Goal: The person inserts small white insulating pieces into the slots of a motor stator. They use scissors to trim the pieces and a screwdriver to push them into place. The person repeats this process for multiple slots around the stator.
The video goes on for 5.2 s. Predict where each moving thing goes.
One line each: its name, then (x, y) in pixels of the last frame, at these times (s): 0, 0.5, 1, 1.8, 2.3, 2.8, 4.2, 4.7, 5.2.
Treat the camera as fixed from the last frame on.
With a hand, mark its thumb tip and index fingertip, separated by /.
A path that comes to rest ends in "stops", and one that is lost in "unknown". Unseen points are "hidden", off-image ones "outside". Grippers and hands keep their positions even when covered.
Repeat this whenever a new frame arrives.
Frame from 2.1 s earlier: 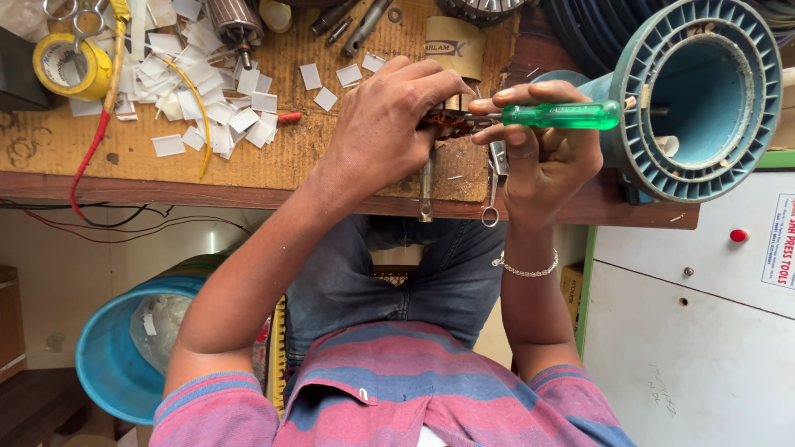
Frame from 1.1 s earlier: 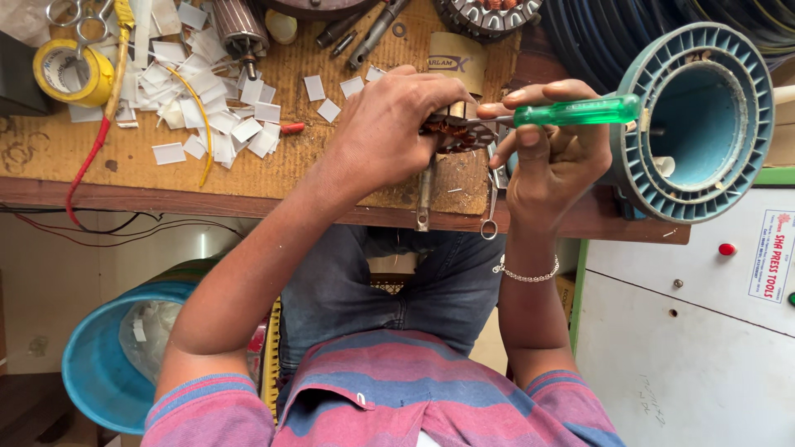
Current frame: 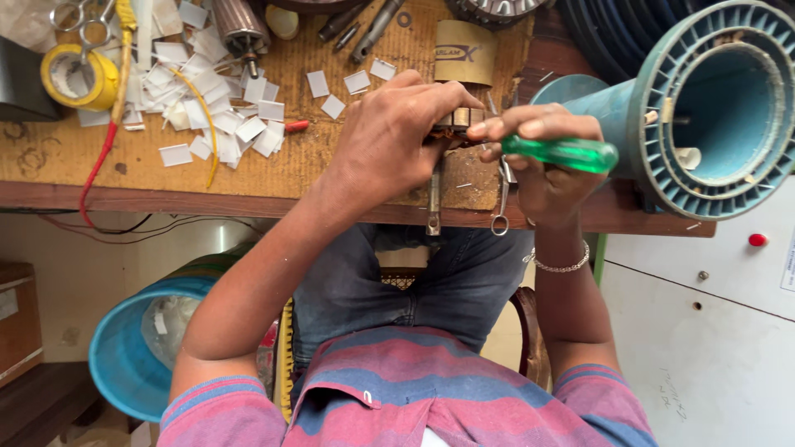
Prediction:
copper-wound motor stator with shaft: (450, 128) (445, 134) (425, 152) (431, 199) (436, 195) (447, 186) (413, 168) stops
green-handled screwdriver: (537, 149) (526, 182) (576, 160) (426, 143) stops
left hand: (448, 139)/(469, 107) (435, 143)/(467, 115) (424, 166)/(441, 134) (425, 214)/(432, 176) (419, 216)/(430, 183) (427, 197)/(436, 163) unknown
right hand: (520, 152)/(528, 126) (501, 176)/(526, 157) (551, 186)/(566, 137) (454, 224)/(465, 172) (451, 199)/(438, 163) (437, 194)/(448, 150) (530, 217)/(531, 211) (537, 218)/(536, 210) (520, 227)/(531, 215)

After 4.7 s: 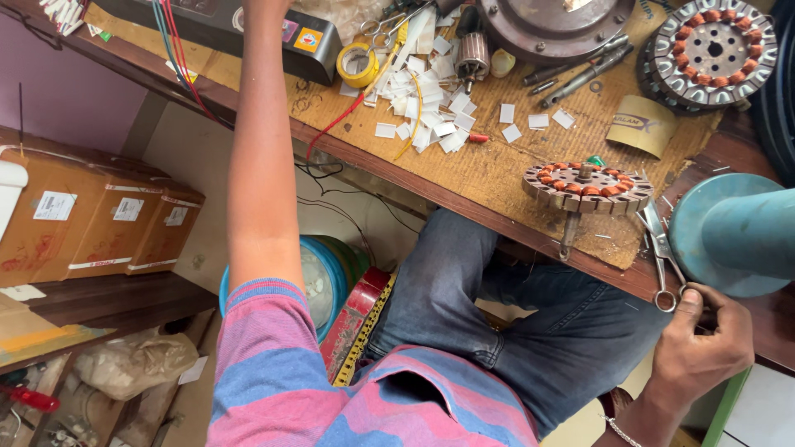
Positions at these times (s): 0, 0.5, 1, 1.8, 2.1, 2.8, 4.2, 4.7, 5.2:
steel scissors: (660, 242) (660, 242) (651, 282) (626, 289) (591, 283) (581, 285) (672, 223) stops
small white insulating piece: hidden hidden hidden (634, 244) (614, 249) (600, 250) (548, 262) (554, 269) (555, 272)
right hand: (691, 305)/(691, 296) (666, 306)/(685, 298) (639, 334)/(682, 299) (551, 343)/(562, 293) (537, 356)/(533, 295) (525, 352)/(524, 295) (691, 281)/(688, 262) (558, 274)/(568, 265) (556, 275)/(568, 274)

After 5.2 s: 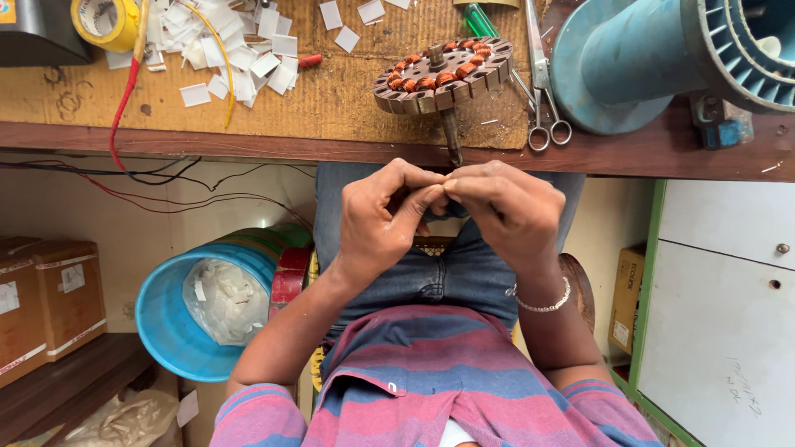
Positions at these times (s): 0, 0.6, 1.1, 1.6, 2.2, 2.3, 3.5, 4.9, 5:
small white insulating piece: (445, 185) (453, 172) (470, 183) (432, 206) (427, 211) (422, 210) (417, 250) (492, 207) (500, 189)
left hand: (438, 188)/(440, 182) (451, 183)/(450, 166) (461, 187)/(467, 173) (426, 206)/(427, 197) (421, 213)/(413, 210) (420, 208)/(413, 205) (406, 258)/(404, 249) (435, 87)/outside (436, 94)/(447, 17)
right hand: (447, 188)/(457, 183) (464, 174)/(468, 167) (469, 182)/(482, 172) (438, 206)/(444, 201) (430, 213)/(437, 200) (428, 205)/(434, 195) (428, 238)/(430, 232) (500, 204)/(505, 197) (506, 190)/(511, 181)

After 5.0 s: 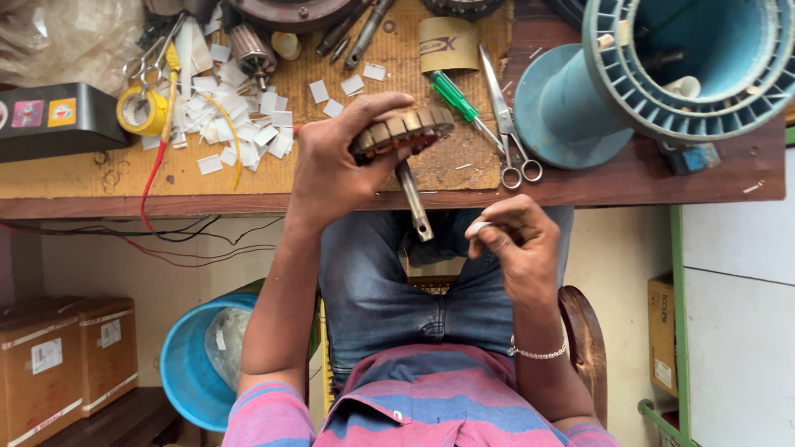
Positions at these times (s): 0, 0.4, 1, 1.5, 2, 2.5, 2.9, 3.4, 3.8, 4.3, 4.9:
copper-wound motor stator with shaft: (401, 133) (404, 142) (399, 134) (401, 135) (396, 133) (405, 135) (404, 135) (409, 138) (416, 134) (437, 125) (435, 123)
small white insulating piece: (478, 227) (464, 186) (420, 161) (420, 158) (416, 167) (436, 137) (422, 144) (432, 143) (430, 140) (446, 132) (438, 132)
left hand: (408, 153)/(405, 98) (413, 159)/(408, 116) (404, 153)/(397, 106) (406, 152)/(405, 105) (404, 149)/(409, 114) (414, 149)/(416, 115) (414, 150)/(416, 114) (419, 149)/(422, 115) (421, 152)/(414, 130) (442, 144)/(411, 140) (443, 143)/(411, 138)
right hand: (483, 228)/(488, 220) (466, 183)/(473, 177) (424, 159)/(430, 156) (426, 157)/(432, 152) (422, 160)/(427, 156) (440, 132)/(448, 130) (432, 144)/(432, 141) (440, 144)/(446, 136) (443, 141)/(443, 136) (455, 131)/(450, 124) (453, 131)/(440, 121)

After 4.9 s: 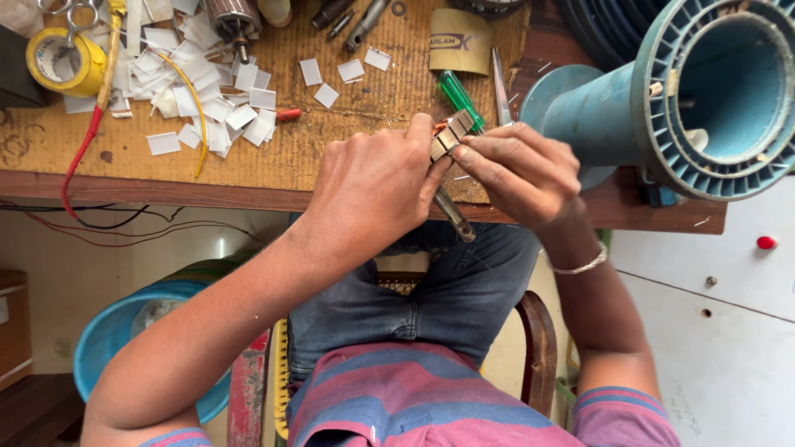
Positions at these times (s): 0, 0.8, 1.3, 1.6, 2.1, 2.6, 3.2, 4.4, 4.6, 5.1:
copper-wound motor stator with shaft: (445, 138) (430, 147) (430, 159) (430, 159) (420, 158) (424, 153) (426, 145) (422, 140) (421, 140) (418, 136)
small white insulating piece: (451, 151) hidden hidden hidden (427, 178) (432, 178) hidden hidden hidden hidden
left hand: (450, 160)/(413, 148) (429, 172)/(413, 147) (412, 182)/(443, 129) (404, 173)/(438, 132) (420, 190)/(419, 139) (429, 184)/(412, 142) (435, 180)/(415, 136) (431, 169)/(411, 131) (430, 168)/(409, 132) (425, 166)/(404, 131)
right hand: (465, 151)/(458, 142) (459, 161)/(445, 155) (436, 173)/(470, 133) (434, 173)/(450, 126) (429, 186)/(441, 134) (428, 187)/(443, 134) (430, 172)/(446, 130) (443, 165)/(451, 127) (436, 156)/(446, 131) (444, 161)/(445, 125)

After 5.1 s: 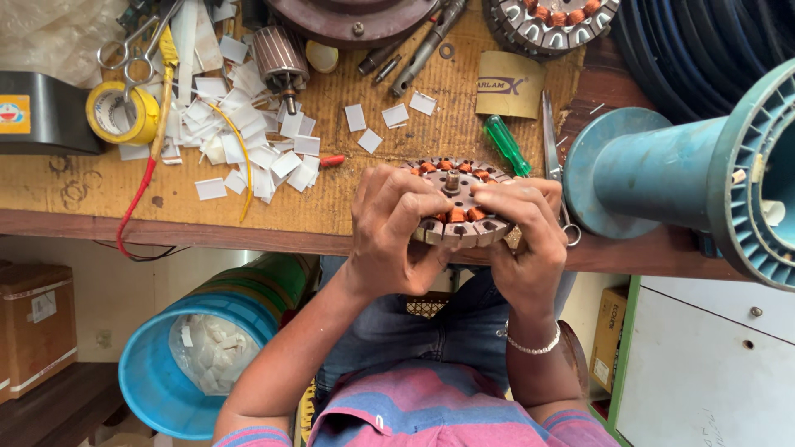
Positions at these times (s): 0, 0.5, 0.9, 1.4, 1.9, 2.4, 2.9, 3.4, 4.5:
copper-wound motor stator with shaft: (455, 202) (454, 197) (456, 201) (473, 211) (469, 210) (467, 218) (451, 228) (454, 224) (445, 229)
left hand: (461, 235)/(442, 205) (462, 231)/(439, 202) (461, 233)/(446, 201) (463, 247)/(482, 221) (459, 240)/(462, 224) (458, 250)/(462, 223) (447, 242)/(436, 220) (432, 258)/(416, 193) (460, 262)/(404, 193)
right hand: (479, 222)/(484, 192) (466, 210)/(482, 199) (503, 229)/(493, 202) (514, 237)/(505, 217) (494, 238)/(496, 217) (490, 236)/(496, 219) (478, 250)/(489, 221) (498, 269)/(494, 256) (471, 257)/(482, 242)

